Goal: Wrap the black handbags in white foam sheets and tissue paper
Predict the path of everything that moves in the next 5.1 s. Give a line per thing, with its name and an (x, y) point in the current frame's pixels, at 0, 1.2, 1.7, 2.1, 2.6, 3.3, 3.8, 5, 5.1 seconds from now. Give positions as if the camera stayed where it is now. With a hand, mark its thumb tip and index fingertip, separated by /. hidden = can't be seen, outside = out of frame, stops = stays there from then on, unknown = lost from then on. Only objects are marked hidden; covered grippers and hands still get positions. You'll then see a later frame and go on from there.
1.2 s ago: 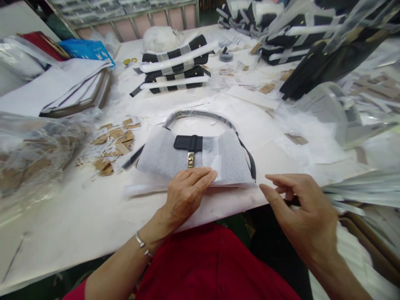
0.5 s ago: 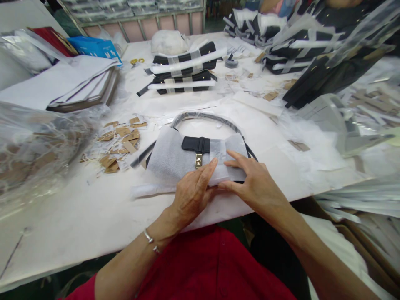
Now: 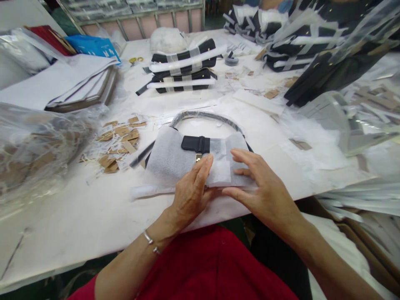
black handbag wrapped in white foam sheet: (199, 158) (202, 159) (201, 159) (201, 159) (198, 159) (194, 160) (187, 161) (198, 163) (200, 163)
white tissue paper band: (220, 164) (230, 210) (218, 167) (217, 159) stops
left hand: (219, 186)/(210, 158) (219, 184)/(217, 188) (222, 194)/(217, 185) (212, 176)/(212, 157) (221, 187)/(225, 178) (225, 187)/(227, 176) (225, 185)/(229, 175) (225, 189)/(226, 177) (224, 189)/(226, 177)
right hand: (225, 186)/(228, 155) (239, 217)/(226, 223) (225, 174)/(222, 179) (220, 167)/(222, 172) (219, 166)/(227, 172) unknown

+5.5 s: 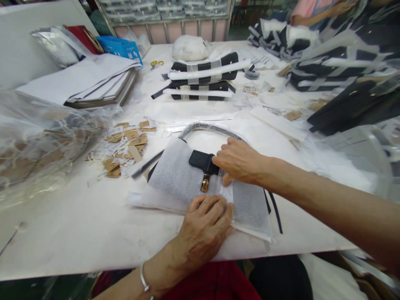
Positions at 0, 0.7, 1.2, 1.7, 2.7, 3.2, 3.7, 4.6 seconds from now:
black handbag wrapped in white foam sheet: (206, 183) (203, 181) (206, 186) (222, 192) (224, 190) (223, 192) (221, 190) (228, 190)
white tissue paper band: (226, 190) (226, 201) (226, 211) (241, 195) (240, 193) (241, 196) (236, 190) (241, 192)
left hand: (231, 223)/(235, 209) (233, 226)/(235, 210) (154, 196)/(153, 174) (171, 203)/(168, 179) (164, 198)/(168, 173) (171, 198)/(174, 180) (168, 197)/(172, 185) (174, 186)/(164, 189)
right hand: (224, 174)/(226, 168) (199, 166)/(196, 149) (184, 181)/(186, 156) (186, 211)/(179, 179) (197, 207)/(173, 193) (186, 192)/(185, 173) (173, 213)/(168, 184) (179, 207)/(173, 183)

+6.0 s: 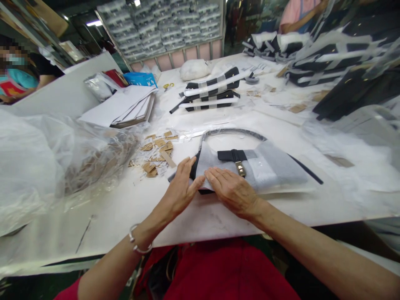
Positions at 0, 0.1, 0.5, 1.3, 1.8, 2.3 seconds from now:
black handbag wrapped in white foam sheet: (245, 169) (245, 169) (245, 167) (233, 163) (209, 141) (208, 136)
white tissue paper band: (261, 168) (260, 168) (260, 167) (245, 166) (206, 148) (205, 142)
thin white tissue paper strip: hidden hidden hidden (306, 130) (272, 138) (295, 120)
left hand: (204, 177)/(195, 158) (213, 193)/(204, 165) (204, 183)/(212, 170) (198, 180)/(200, 168) (195, 174)/(184, 167) (194, 172)/(184, 166)
right hand: (214, 184)/(206, 173) (213, 183)/(207, 174) (212, 178)/(207, 175) (340, 146)/(331, 140) (285, 152)/(281, 153) (327, 109)/(325, 112)

